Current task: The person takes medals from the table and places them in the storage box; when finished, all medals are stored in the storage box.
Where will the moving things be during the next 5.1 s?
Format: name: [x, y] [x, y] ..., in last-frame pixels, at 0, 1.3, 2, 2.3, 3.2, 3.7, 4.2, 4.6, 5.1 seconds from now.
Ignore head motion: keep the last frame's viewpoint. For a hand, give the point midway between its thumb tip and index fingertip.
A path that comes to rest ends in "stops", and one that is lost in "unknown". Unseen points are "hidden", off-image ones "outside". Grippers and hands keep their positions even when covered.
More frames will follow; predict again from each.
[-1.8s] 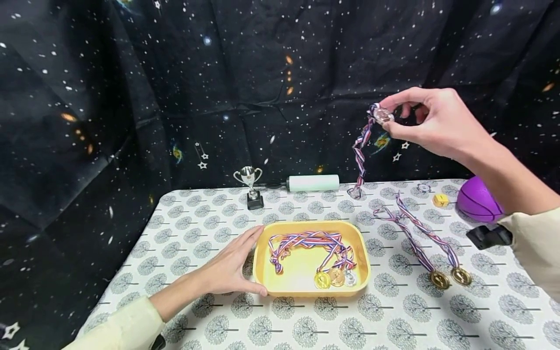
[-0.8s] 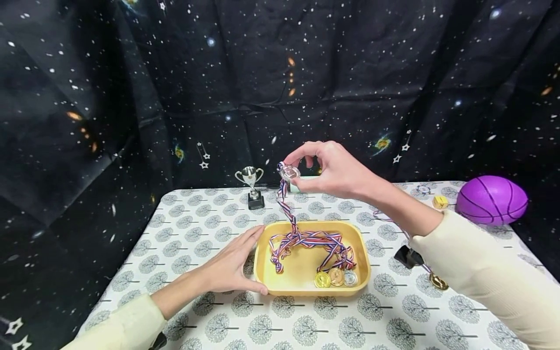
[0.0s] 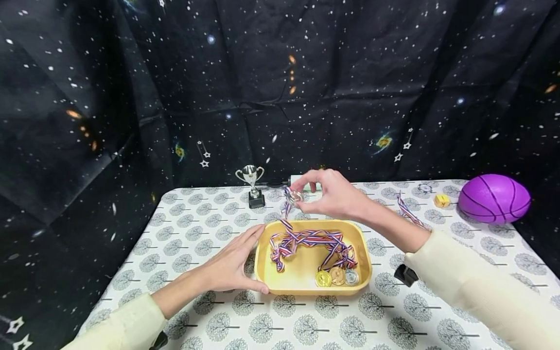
silver medal with striped ribbon: [294, 196] [317, 269] [314, 278] stops
bronze medal with striped ribbon: [440, 279] [440, 279] [440, 279] [440, 279] [440, 279] [440, 279] [441, 280] [441, 281] [439, 259]
right hand: [291, 198] [311, 266] [312, 267] [332, 238] [420, 254] [433, 270] [431, 276] [429, 278] [428, 258]

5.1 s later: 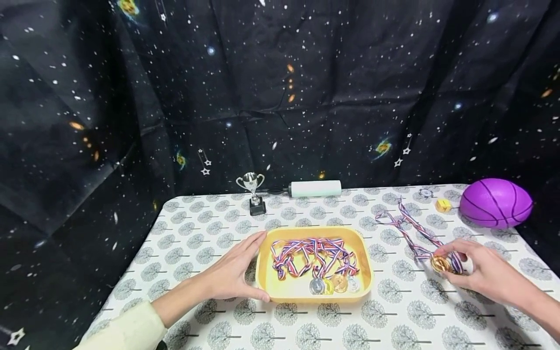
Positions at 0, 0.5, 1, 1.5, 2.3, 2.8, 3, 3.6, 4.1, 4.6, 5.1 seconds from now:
bronze medal with striped ribbon: [440, 264] [408, 223] [382, 180] [340, 165] [287, 216] [283, 214] [294, 226] [320, 246] [313, 272] [308, 282] [306, 288]
right hand: [429, 263] [401, 225] [376, 183] [335, 168] [284, 216] [280, 216] [290, 226] [313, 245] [309, 271] [303, 282] [302, 275]

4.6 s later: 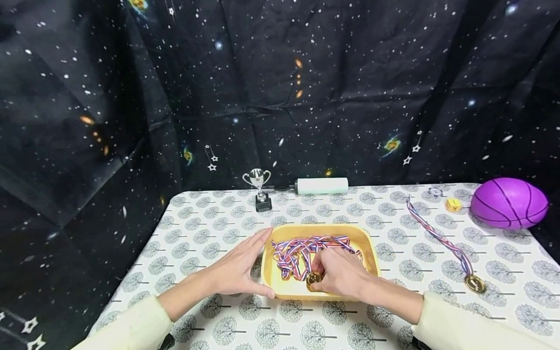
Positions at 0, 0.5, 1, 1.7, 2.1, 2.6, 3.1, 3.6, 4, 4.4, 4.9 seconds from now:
right hand: [308, 280] [307, 273] [354, 228] [438, 230] [457, 256] [464, 277] [462, 280] stops

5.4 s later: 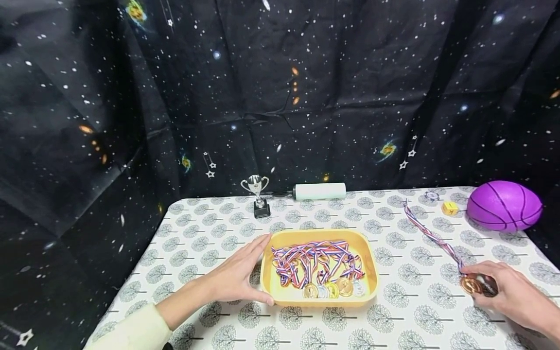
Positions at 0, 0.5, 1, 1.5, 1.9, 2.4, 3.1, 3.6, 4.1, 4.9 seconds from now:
bronze medal with striped ribbon: [471, 285] [471, 275] [461, 245] [436, 196] [401, 179] [345, 182] [279, 207] [317, 227] [332, 253] [292, 236]
right hand: [457, 283] [458, 275] [449, 244] [423, 197] [390, 179] [338, 183] [275, 207] [310, 227] [328, 260] [286, 236]

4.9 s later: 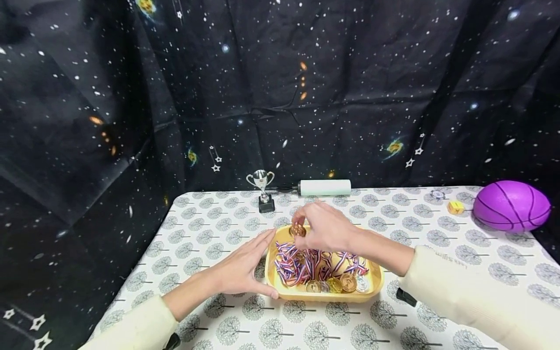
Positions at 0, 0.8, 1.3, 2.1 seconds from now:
bronze medal with striped ribbon: [297, 231] [322, 244] [311, 271] [303, 286]
right hand: [292, 232] [317, 246] [304, 269] [299, 265]

